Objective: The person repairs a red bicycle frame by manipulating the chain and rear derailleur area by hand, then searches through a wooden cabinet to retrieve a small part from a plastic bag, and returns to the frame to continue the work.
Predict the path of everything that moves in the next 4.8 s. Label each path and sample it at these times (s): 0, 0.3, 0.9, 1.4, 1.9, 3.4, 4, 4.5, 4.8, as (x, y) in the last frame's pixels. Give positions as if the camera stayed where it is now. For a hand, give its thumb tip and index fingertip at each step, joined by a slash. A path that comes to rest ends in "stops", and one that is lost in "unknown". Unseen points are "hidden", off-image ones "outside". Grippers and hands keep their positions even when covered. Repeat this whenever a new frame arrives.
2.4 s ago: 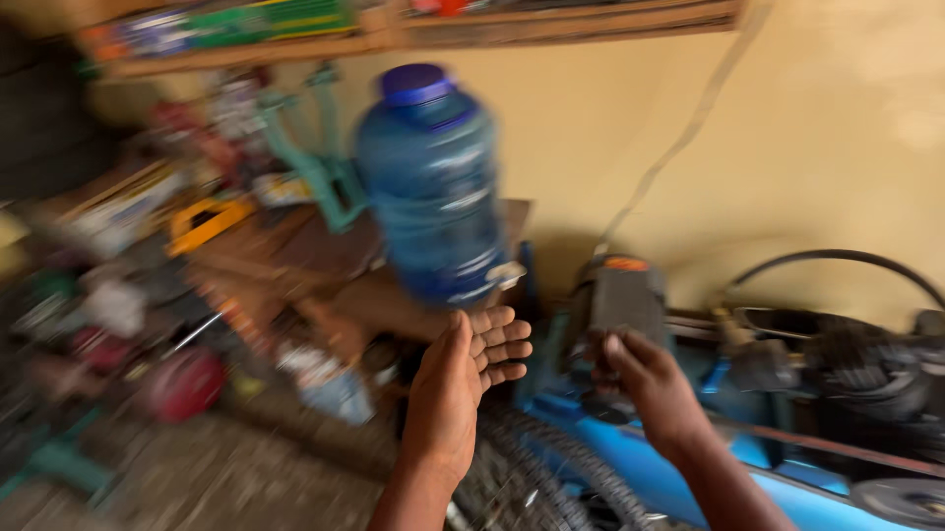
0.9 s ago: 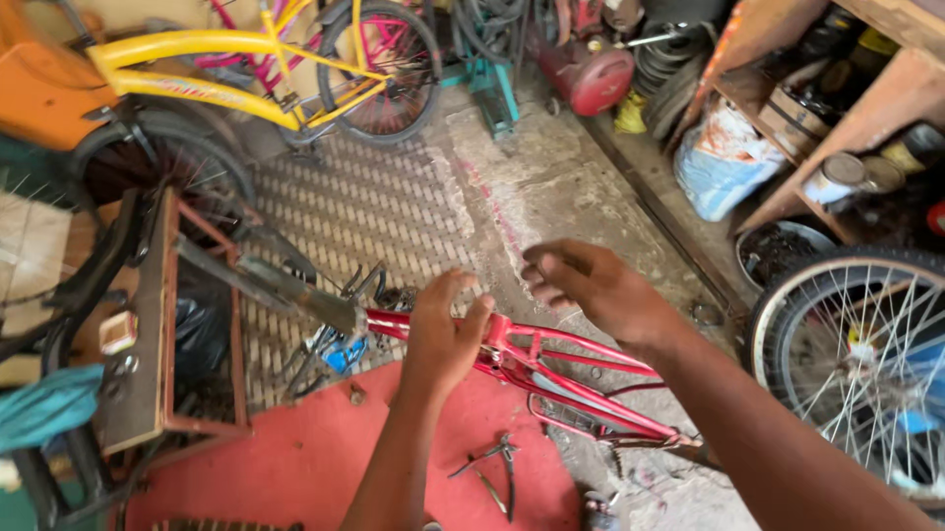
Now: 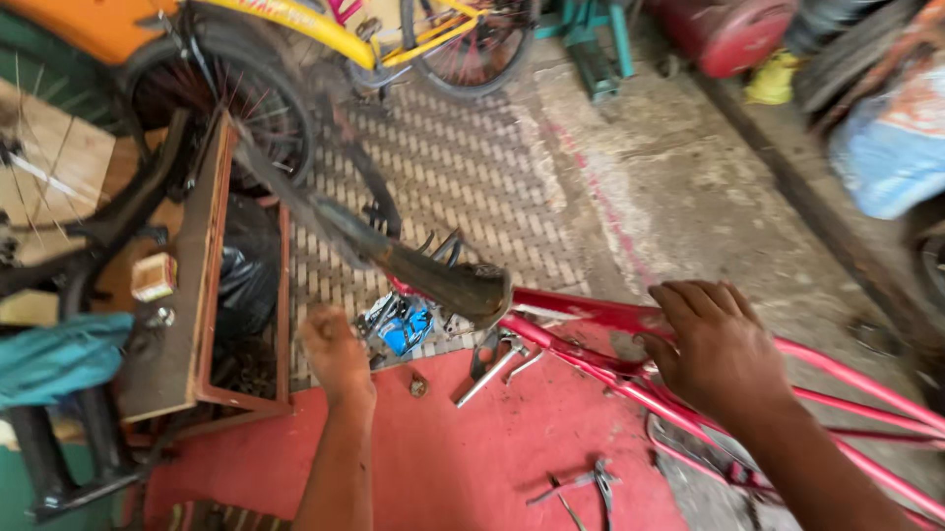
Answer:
metal caliper brake assembly: hidden hidden (507, 315) (507, 315) (538, 367) (541, 410) (539, 412) (543, 420) (545, 425)
left hand: (347, 314)/(347, 312) (440, 350)/(438, 351) (493, 328)/(476, 316) (491, 329)/(484, 326) (540, 371)/(539, 375) (542, 410)/(532, 408) (531, 407)/(523, 406) unknown
right hand: (646, 341)/(658, 288) (562, 321)/(580, 290) (585, 318)/(584, 286) (566, 333)/(575, 300) (559, 395)/(556, 366) (704, 500)/(728, 492) (699, 472)/(724, 469) (688, 452)/(712, 442) (693, 449)/(712, 437)

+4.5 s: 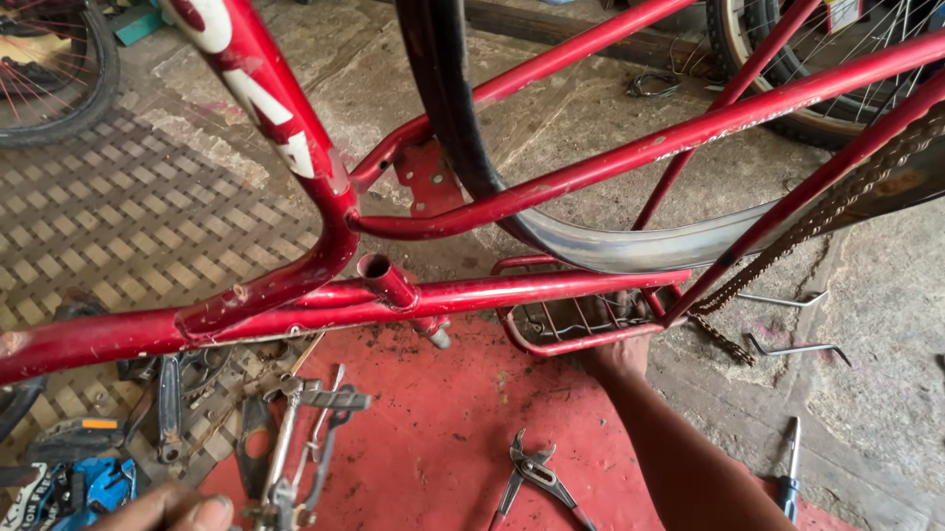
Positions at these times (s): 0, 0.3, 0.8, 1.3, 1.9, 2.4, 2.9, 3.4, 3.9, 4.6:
metal caliper brake assembly: (330, 475) (337, 481) (349, 490) (399, 447) (371, 501) stops
right hand: (566, 332)/(579, 296) (568, 324)/(574, 290) (573, 331)/(563, 299) (597, 386)/(591, 372) (143, 502)/(132, 468) outside outside outside outside outside

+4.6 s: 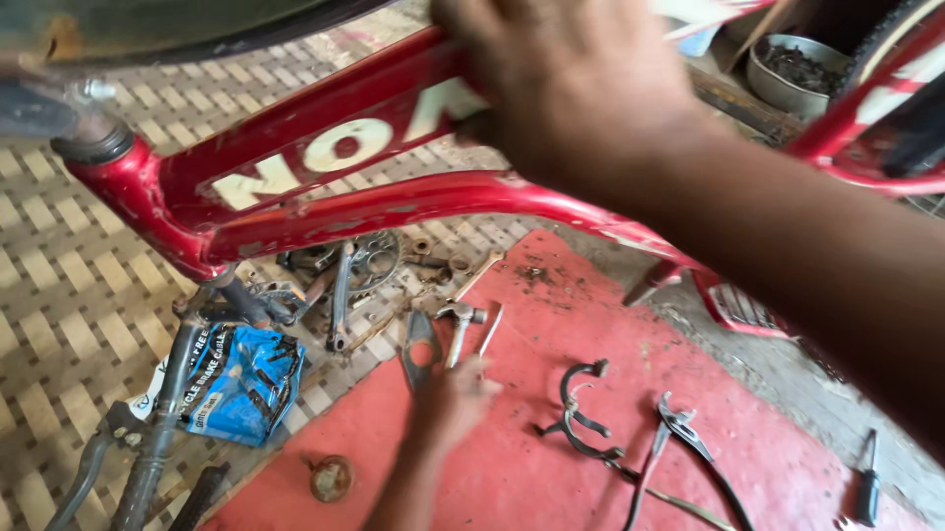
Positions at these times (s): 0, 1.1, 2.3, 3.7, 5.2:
metal caliper brake assembly: (582, 420) outside (921, 364) outside outside
left hand: (490, 384)/(487, 364) outside outside outside outside
right hand: (454, 129)/outside outside outside/(939, 377) unknown

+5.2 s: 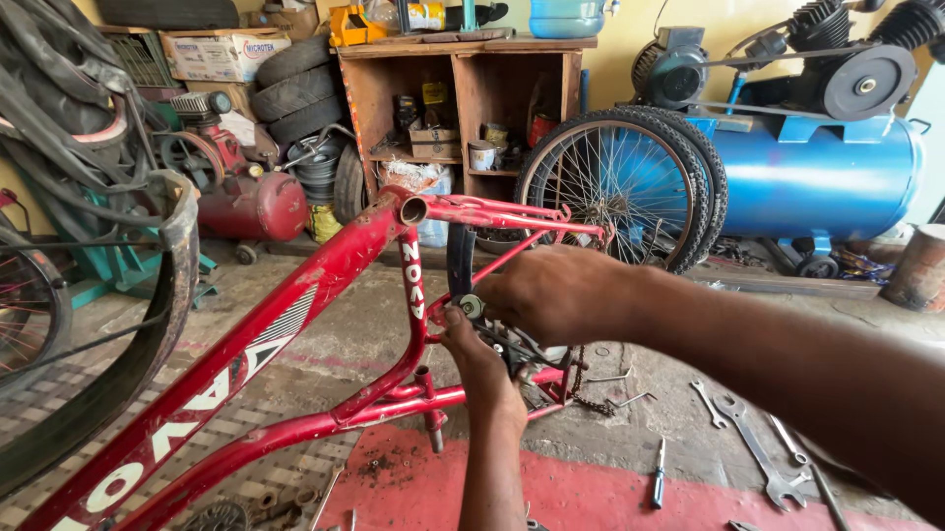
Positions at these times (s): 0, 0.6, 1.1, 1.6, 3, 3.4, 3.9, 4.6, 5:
metal caliper brake assembly: (505, 342) (512, 353) (530, 344) (519, 355) (516, 381) (522, 383) (521, 393) (510, 367) (507, 387)
small silver open-end spanner: (484, 308) (496, 311) (526, 293) (525, 294) (529, 347) (529, 348) (532, 359) (529, 340) (528, 352)
left hand: (449, 312)/(453, 312) (460, 310)/(501, 301) (459, 312)/(501, 308) (453, 367)/(474, 377) (482, 341)/(503, 348) (483, 342)/(504, 345) (493, 339)/(506, 347) (480, 325)/(493, 337) (480, 340)/(497, 346)
right hand: (487, 312)/(510, 316) (502, 321)/(524, 319) (531, 302)/(531, 274) (521, 298)/(532, 301) (532, 361)/(522, 339) (532, 361)/(519, 333) (527, 368)/(541, 342) (521, 358)/(511, 368) (536, 363)/(530, 332)

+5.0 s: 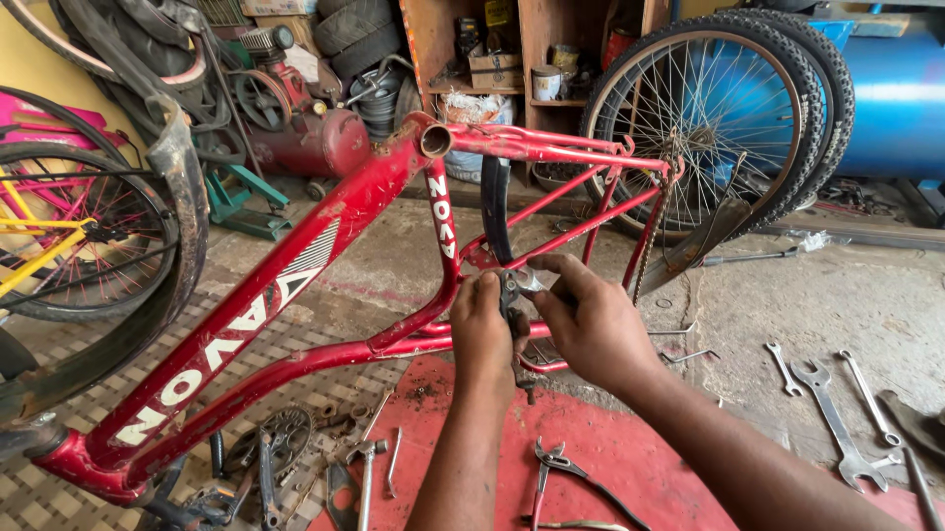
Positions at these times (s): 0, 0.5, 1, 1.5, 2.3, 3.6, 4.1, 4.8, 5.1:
metal caliper brake assembly: (514, 322) (526, 333) (522, 314) (553, 329) (555, 339) (564, 343) (583, 338) (610, 334) (611, 338)
small silver open-end spanner: (534, 286) (521, 293) (581, 300) (565, 288) (549, 298) (575, 478) (575, 478) hidden hidden
left hand: (487, 273)/(506, 280) (484, 271)/(510, 285) (508, 278)/(527, 296) (517, 274)/(545, 291) (519, 288)/(545, 297) (524, 289)/(553, 300) (546, 285)/(573, 297) (572, 286)/(602, 302) (578, 285)/(602, 298)
right hand: (541, 298)/(539, 265) (531, 308)/(523, 274) (594, 317)/(597, 301) (562, 293)/(579, 293) (551, 306)/(553, 290) (550, 304)/(560, 297) (570, 301)/(580, 293) (617, 296)/(608, 286) (608, 310)/(602, 300)

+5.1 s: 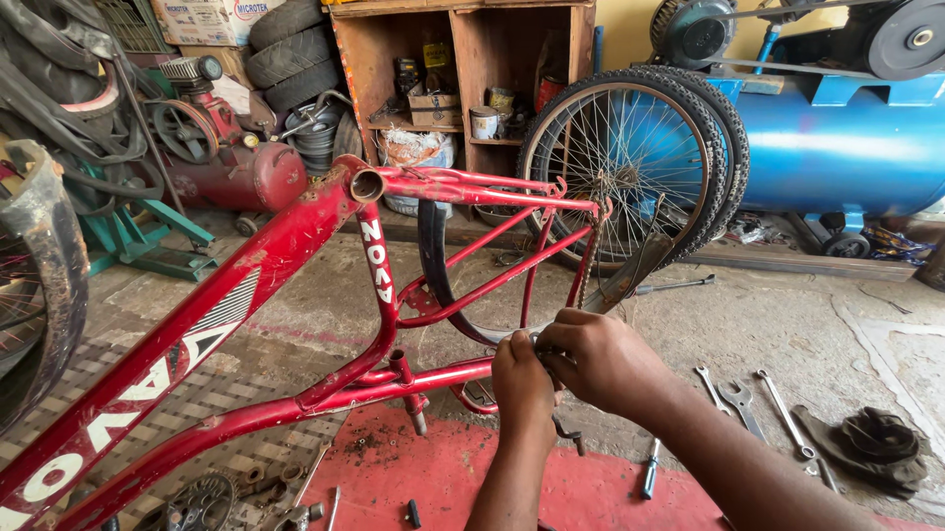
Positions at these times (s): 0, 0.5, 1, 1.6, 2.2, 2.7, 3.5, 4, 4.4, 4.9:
metal caliper brake assembly: (552, 386) (551, 384) (541, 381) (535, 375) (534, 381) (535, 384) (535, 328) stops
left hand: (518, 331)/(542, 343) (518, 329)/(543, 337) (504, 331)/(522, 322) (502, 326)/(524, 333) (506, 321)/(518, 321) (499, 312)/(525, 340) (543, 339)/(535, 318) (538, 328)/(522, 305) (530, 331)/(534, 314) (529, 329)/(532, 312)
right hand: (547, 360)/(541, 348) (550, 356)/(544, 343) (540, 350)/(534, 340) (567, 332)/(556, 340) (559, 325)/(559, 339) (530, 357)/(528, 354) (542, 313)/(544, 320) (541, 311)/(540, 319) (548, 306)/(546, 312) (548, 305)/(548, 300)

